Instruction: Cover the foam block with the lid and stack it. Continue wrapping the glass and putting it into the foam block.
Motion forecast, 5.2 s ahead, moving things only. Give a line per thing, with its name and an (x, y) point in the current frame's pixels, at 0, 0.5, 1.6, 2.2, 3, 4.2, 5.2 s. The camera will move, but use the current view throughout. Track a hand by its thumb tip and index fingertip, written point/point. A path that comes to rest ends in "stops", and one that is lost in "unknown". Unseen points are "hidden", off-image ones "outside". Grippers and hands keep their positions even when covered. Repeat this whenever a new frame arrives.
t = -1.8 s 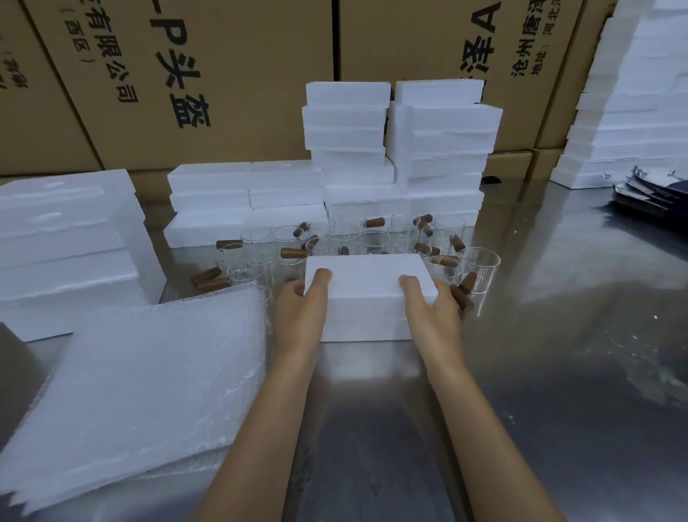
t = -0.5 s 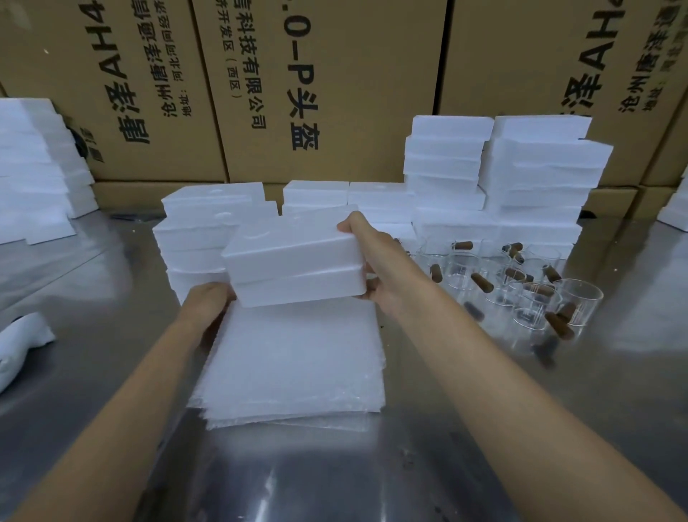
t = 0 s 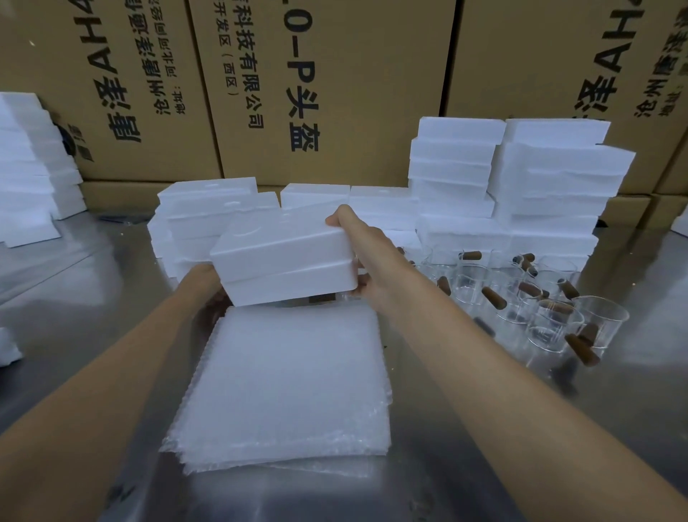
closed white foam box: (285, 256) (273, 271) (219, 294) (206, 286) stops
white foam block with cavity: (462, 237) (462, 237) (462, 237) (462, 237) (462, 237) (524, 367) (606, 463)
glass cup with wooden handle: (598, 324) (598, 324) (598, 324) (598, 324) (598, 324) (598, 324) (625, 317)
bubble wrap sheet: (288, 382) (288, 382) (288, 382) (288, 382) (288, 382) (288, 382) (269, 371)
left hand: (217, 283)/(217, 285) (213, 274)/(220, 278) (202, 278)/(184, 288) (336, 270)/(332, 261) (435, 236)/(434, 218) (449, 306)/(422, 325) (375, 337)/(339, 340)
right hand: (328, 220)/(328, 237) (300, 231)/(306, 245) (259, 272)/(278, 284) (376, 259)/(371, 267) (520, 238)/(514, 228) (539, 332)/(573, 360) (599, 325)/(610, 334)

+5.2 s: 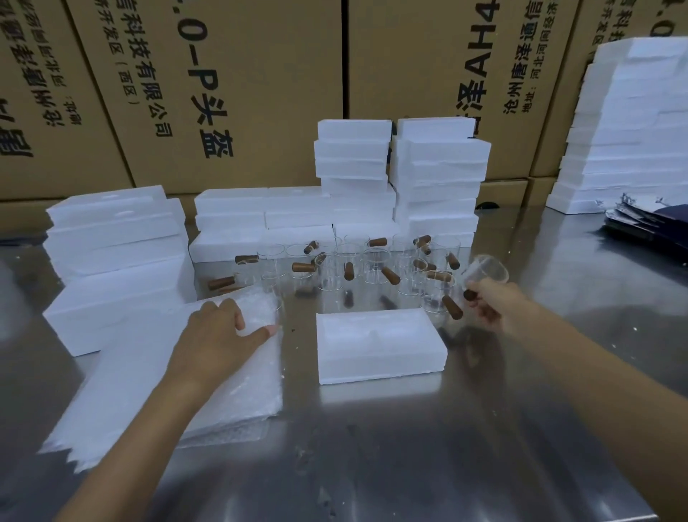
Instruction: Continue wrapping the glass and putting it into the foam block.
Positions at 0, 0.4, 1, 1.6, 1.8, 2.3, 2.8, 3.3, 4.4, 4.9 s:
glass cup with wooden handle: (484, 278) (383, 259) (346, 348) (353, 312) (362, 319) (355, 324) (343, 337) (366, 343) (377, 364) (358, 372)
bubble wrap sheet: (167, 366) (231, 361) (270, 360) (328, 259) (357, 287) (386, 325) (362, 330) (381, 320) (388, 340) (362, 362)
left hand: (274, 322)/(240, 329) (247, 307)/(256, 321) (296, 315)/(298, 339) (352, 314)/(361, 335) (389, 332)/(391, 360) (344, 277)/(315, 240) (345, 317)/(340, 295) (376, 355)/(368, 323) (392, 405)/(359, 341) (355, 381)/(354, 343)
right hand: (467, 287)/(472, 292) (412, 287)/(401, 292) (394, 356)/(388, 355) (398, 327)/(374, 345) (394, 333)/(387, 335) (401, 353)/(395, 340) (410, 335)/(394, 336) (396, 325)/(391, 324) (441, 386)/(430, 384) (411, 424)/(373, 379)

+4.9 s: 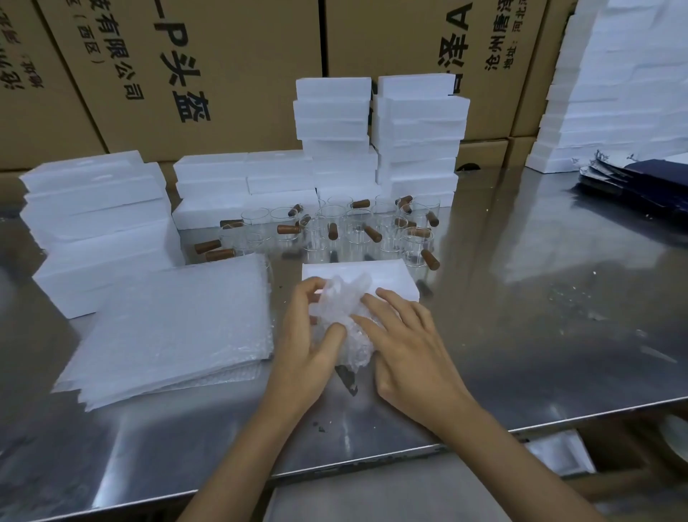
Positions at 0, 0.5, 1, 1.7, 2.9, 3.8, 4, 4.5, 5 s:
white foam block with cavity: (371, 280) (371, 280) (371, 280) (362, 290) (377, 266) (378, 272) (374, 271) (371, 280) (366, 284)
white foam lid: (424, 109) (424, 109) (424, 109) (424, 109) (411, 107) (415, 73) (390, 163) (373, 233) (368, 248)
glass cup with wooden handle: (342, 314) (345, 324) (343, 327) (343, 265) (355, 248) (358, 250) (353, 251) hidden hidden
bubble wrap sheet: (346, 310) (346, 322) (345, 321) (350, 264) (361, 248) (363, 250) (360, 251) hidden hidden
left hand: (338, 321)/(336, 288) (336, 317)/(343, 312) (360, 336)/(348, 332) (331, 266)/(333, 239) (345, 250)/(359, 230) (345, 241)/(352, 223) (326, 229)/(328, 209) (323, 218)/(326, 212) (323, 231)/(318, 238)
right hand: (390, 357)/(356, 321) (375, 361)/(352, 330) (373, 360)/(353, 330) (390, 331)/(390, 282) (423, 118)/(427, 78) (415, 70)/(426, 77) (437, 155)/(425, 168) (423, 223)/(423, 266) (414, 234)/(409, 257)

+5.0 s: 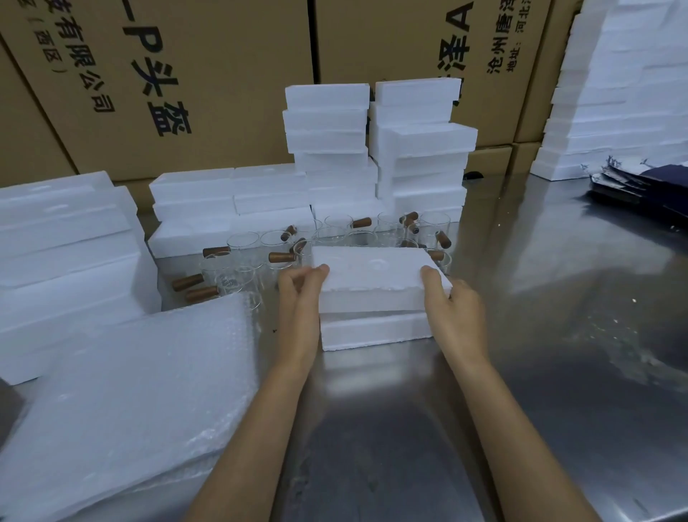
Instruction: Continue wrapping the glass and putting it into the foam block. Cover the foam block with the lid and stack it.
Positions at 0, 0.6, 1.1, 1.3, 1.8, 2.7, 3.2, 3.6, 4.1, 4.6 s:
white foam block with cavity: (376, 327) (379, 325) (381, 318) (367, 304) (236, 230) (100, 278) (62, 288) stops
white foam lid: (374, 278) (379, 281) (379, 278) (362, 264) (222, 183) (93, 233) (49, 247) stops
white foam block with cavity: (428, 139) (428, 139) (428, 139) (428, 139) (428, 139) (428, 139) (428, 139) (428, 139) (434, 137) (403, 129)
white foam lid: (426, 165) (426, 165) (426, 165) (426, 165) (426, 165) (426, 165) (426, 165) (426, 165) (432, 161) (408, 159)
left hand: (324, 268)/(317, 274) (325, 281)/(323, 270) (326, 283)/(335, 296) (325, 265)/(311, 252) (154, 192)/(147, 184) (14, 215)/outside (347, 247)/(338, 225) (407, 181)/(377, 140) (416, 166)/(400, 140) (376, 171)/(355, 136)
right hand: (431, 267)/(426, 293) (427, 275)/(416, 287) (428, 274)/(418, 293) (414, 270)/(408, 292) (414, 267)/(398, 274) (407, 272)/(391, 280) (395, 278)/(382, 287) (376, 272)/(371, 299) (371, 263)/(365, 291) (375, 271)/(367, 288)

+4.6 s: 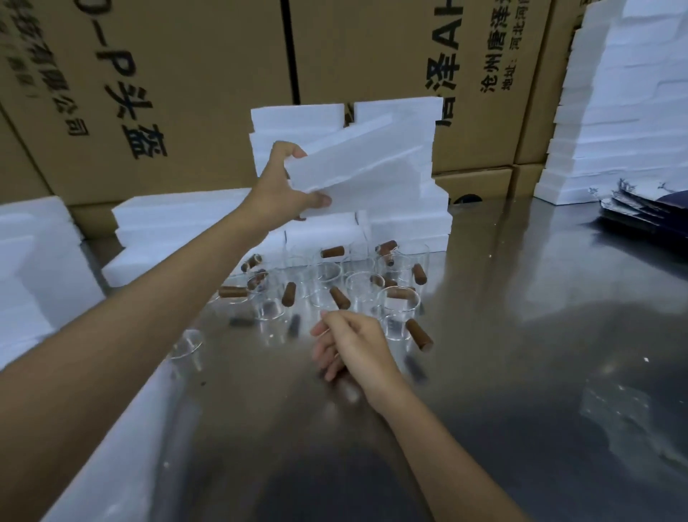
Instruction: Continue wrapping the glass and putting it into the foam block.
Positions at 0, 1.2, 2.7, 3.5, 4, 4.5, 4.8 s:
white foam block with cavity: (353, 153) (265, 504) outside stops
glass cup with wooden handle: (398, 313) (398, 313) (235, 378) (269, 374) (209, 399) (185, 355) (207, 380)
bubble wrap sheet: (124, 457) (124, 457) (211, 379) (297, 320) (343, 387) (273, 299) (305, 286)
left hand: (329, 200)/(305, 160) (204, 512)/(227, 406) (154, 349)/(174, 366) (215, 419)/(222, 398) (135, 361)/(217, 280) (134, 320)/(162, 288) (172, 350)/(213, 311)
right hand: (324, 315)/(312, 337) (394, 392)/(374, 381) (268, 386)/(296, 429) (292, 376)/(272, 396) (270, 494)/outside (429, 354)/(413, 315) (273, 389)/(286, 372)

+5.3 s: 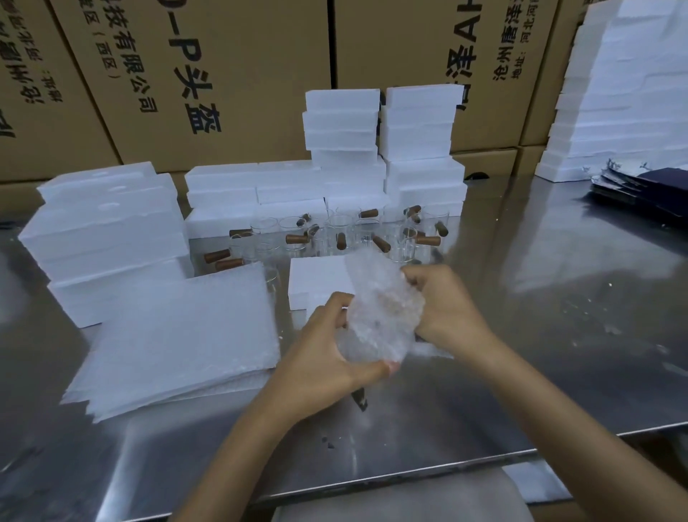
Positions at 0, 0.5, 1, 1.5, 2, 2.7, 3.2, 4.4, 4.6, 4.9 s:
white foam block with cavity: (328, 307) (328, 307) (328, 307) (328, 307) (328, 307) (368, 314) (356, 312) (344, 310) stops
white foam lid: (318, 276) (318, 276) (318, 276) (318, 276) (318, 276) (318, 276) (318, 276) (328, 227) (326, 233) (334, 265)
glass cup with wooden handle: (374, 317) (358, 316) (357, 329) (369, 338) (365, 341) (342, 290) (340, 295) (340, 295) (340, 295) hidden
bubble wrap sheet: (381, 305) (364, 309) (358, 326) (371, 338) (369, 341) (349, 290) (348, 295) (345, 295) (345, 295) hidden
left hand: (402, 365)/(374, 305) (365, 333)/(372, 316) (357, 334)/(358, 306) (362, 351)/(367, 331) (388, 354)/(362, 364) (340, 293)/(339, 264) (332, 294)/(343, 267) (292, 226)/(282, 216) (293, 231)/(285, 217) (306, 249)/(296, 249)
right hand: (407, 315)/(404, 310) (372, 292)/(399, 307) (378, 333)/(371, 351) (411, 315)/(392, 332) (415, 306)/(392, 293) (463, 294)/(435, 292) (390, 321)/(392, 291) (402, 256)/(408, 249) (408, 251)/(410, 250) (397, 265)/(398, 268)

